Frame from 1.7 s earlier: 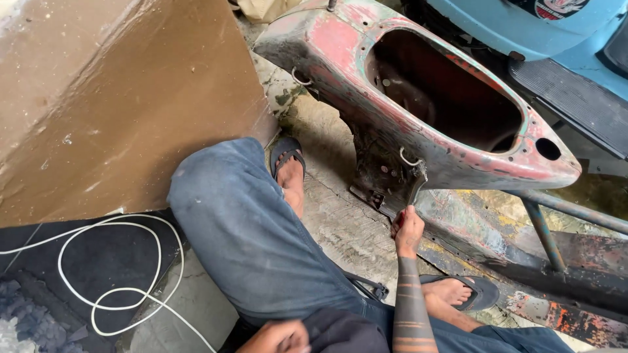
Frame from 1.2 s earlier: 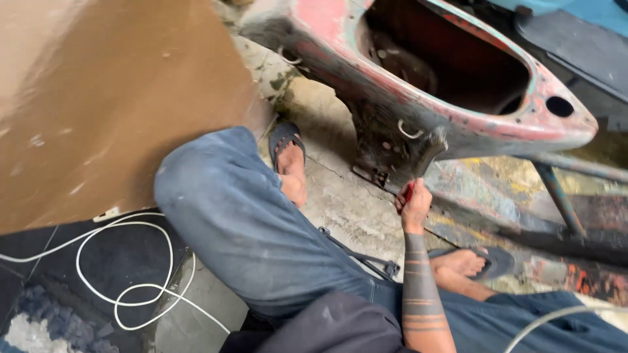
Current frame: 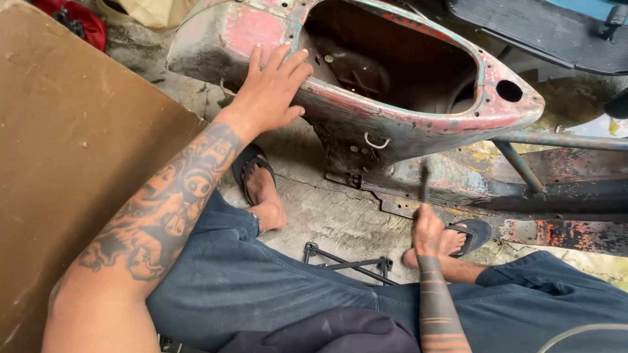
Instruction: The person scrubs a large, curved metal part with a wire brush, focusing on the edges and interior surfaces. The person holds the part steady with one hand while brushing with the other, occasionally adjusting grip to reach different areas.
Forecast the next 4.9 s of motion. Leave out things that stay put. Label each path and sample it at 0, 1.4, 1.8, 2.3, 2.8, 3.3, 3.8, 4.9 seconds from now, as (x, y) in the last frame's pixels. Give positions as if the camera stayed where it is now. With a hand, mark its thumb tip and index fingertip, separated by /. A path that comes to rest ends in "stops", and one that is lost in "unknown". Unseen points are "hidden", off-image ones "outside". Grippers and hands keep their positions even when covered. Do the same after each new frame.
wire brush with red handle: (424, 191) (329, 145) (306, 127) (302, 113) (304, 115) (306, 120) (303, 121) (360, 206)
left hand: (301, 110)/(309, 69) (248, 67)/(242, 35) (236, 55)/(240, 40) (234, 57)/(240, 45) (233, 58)/(240, 45) (230, 58)/(241, 45) (232, 60)/(240, 44) (288, 86)/(273, 39)
right hand: (427, 205)/(417, 222) (329, 169)/(322, 168) (305, 149)/(304, 161) (301, 137)/(300, 152) (301, 137)/(299, 150) (302, 146)/(301, 156) (294, 145)/(302, 153) (364, 220)/(367, 234)

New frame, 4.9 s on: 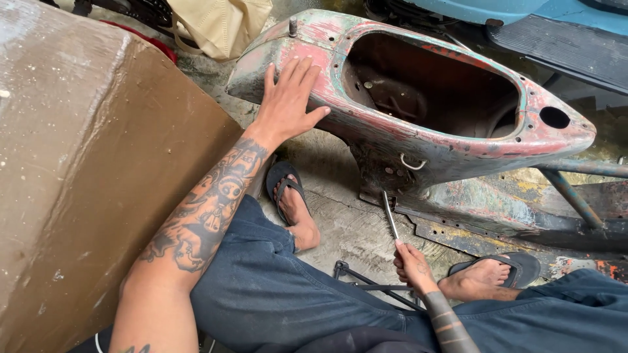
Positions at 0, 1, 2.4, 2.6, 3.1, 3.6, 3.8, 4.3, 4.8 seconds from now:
wire brush with red handle: (392, 226) (377, 216) (454, 170) (507, 210) (455, 152) (285, 41) (267, 37) (263, 38) (298, 39)
left hand: (328, 108)/(317, 68) (320, 105)/(290, 54) (300, 90)/(279, 56) (289, 79)/(273, 55) (284, 128)/(261, 100) (365, 249)/(350, 229) (368, 288)/(371, 268) (386, 297)/(382, 282) (387, 295)/(378, 282)
right hand: (396, 240)/(398, 255) (383, 238)/(389, 250) (467, 186)/(478, 181) (523, 229)/(533, 227) (468, 172)/(472, 172) (293, 42)/(318, 53) (270, 33)/(295, 27) (269, 36)/(294, 27) (308, 32)/(338, 26)

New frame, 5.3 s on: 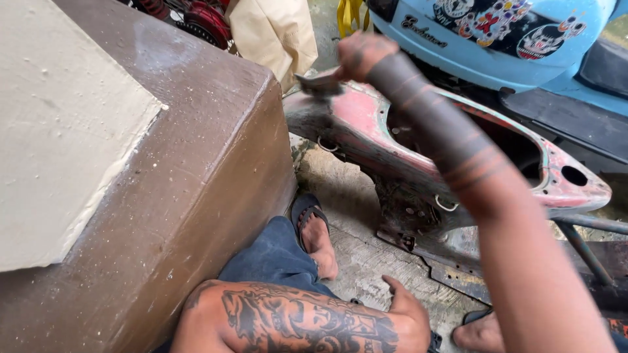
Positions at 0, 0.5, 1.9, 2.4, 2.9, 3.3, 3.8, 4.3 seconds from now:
wire brush with red handle: (329, 80) (356, 112) (441, 242) (454, 245) (465, 222) (499, 261) (508, 230) (501, 257)
left hand: (411, 331)/(407, 312) (398, 323)/(400, 305) (378, 168)/(393, 138) (380, 167)/(393, 137) (380, 169)/(394, 140) (381, 161)/(394, 133) (386, 165)/(405, 134) (387, 166)/(407, 138)
right hand: (332, 81)/(354, 70) (367, 114)/(394, 118) (434, 261)/(437, 263) (448, 266)/(454, 269) (467, 241)/(475, 244) (501, 274)/(506, 285) (509, 244)/(499, 261) (509, 273)/(511, 295)

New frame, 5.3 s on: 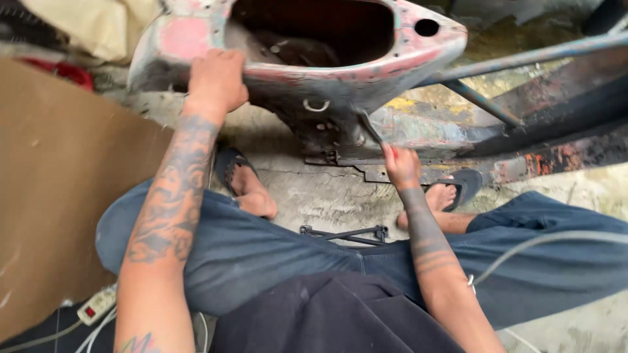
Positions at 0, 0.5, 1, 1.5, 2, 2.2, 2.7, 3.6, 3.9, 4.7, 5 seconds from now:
wire brush with red handle: (377, 137) (440, 73) (425, 85) (374, 127) (403, 101) (341, 166) (415, 138) (354, 118) (342, 107) (360, 128) (336, 103)
left hand: (241, 83)/(239, 67) (289, 96)/(267, 77) (291, 100)/(269, 74) (288, 99)/(268, 74) (289, 99)/(269, 76) (288, 97)/(269, 72) (276, 85)/(266, 61) (254, 88)/(239, 59) (254, 84)/(239, 57) stops
right hand: (383, 144)/(390, 163) (437, 89)/(406, 114) (422, 97)/(388, 117) (376, 137)/(358, 152) (401, 115)/(381, 135) (346, 179)/(350, 202) (410, 156)/(399, 162) (352, 137)/(357, 151) (343, 132)/(347, 141) (358, 148)/(363, 149) (336, 128)/(343, 127)

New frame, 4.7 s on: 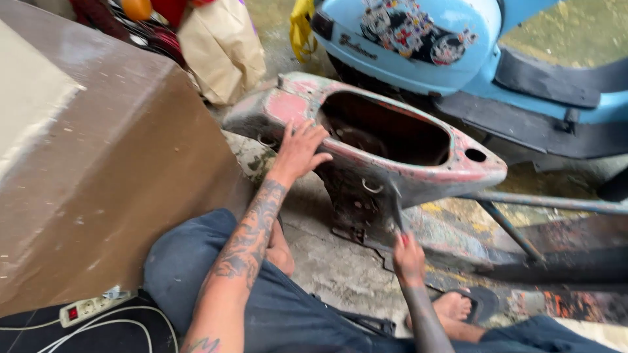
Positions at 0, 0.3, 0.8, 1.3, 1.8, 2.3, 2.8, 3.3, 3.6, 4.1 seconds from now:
wire brush with red handle: (400, 220) (386, 192) (386, 178) (452, 237) (386, 257) (348, 251) (352, 244) (333, 215) (388, 248) (367, 229)
right hand: (395, 237)/(398, 239) (381, 212)/(387, 214) (388, 200)/(387, 206) (454, 254)/(434, 256) (392, 269)/(397, 288) (351, 259)/(358, 273) (358, 255)/(366, 263) (336, 222)/(346, 229) (392, 263)/(408, 270) (372, 239)/(380, 247)

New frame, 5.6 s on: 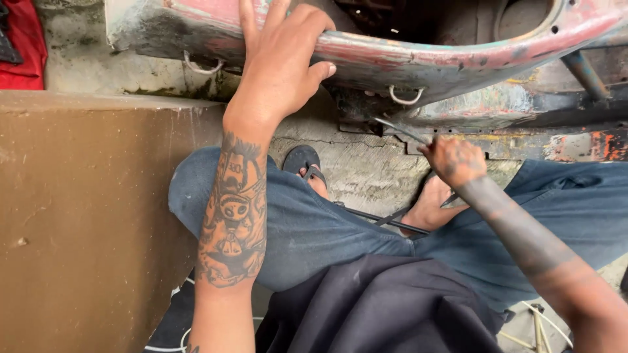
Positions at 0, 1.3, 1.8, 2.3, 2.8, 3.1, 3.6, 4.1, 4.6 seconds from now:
wire brush with red handle: (410, 134) (362, 126) (322, 116) (329, 109) (452, 205) (458, 218) (509, 213) (579, 75) (579, 58)
left hand: (330, 65)/(329, 35) (330, 69)/(327, 33) (330, 66)/(331, 29) (332, 62)/(332, 22) (482, 224)/(484, 199) (573, 308)/(600, 276) outside/(614, 328) (376, 64)/(364, 10) (365, 63)/(346, 31)
right hand: (418, 147)/(439, 151) (370, 141)/(375, 142) (326, 126)/(328, 134) (334, 124)/(342, 126) (469, 215)/(489, 193) (515, 252)/(535, 219) (521, 231)/(566, 193) (575, 109)/(559, 106) (563, 93)/(544, 97)

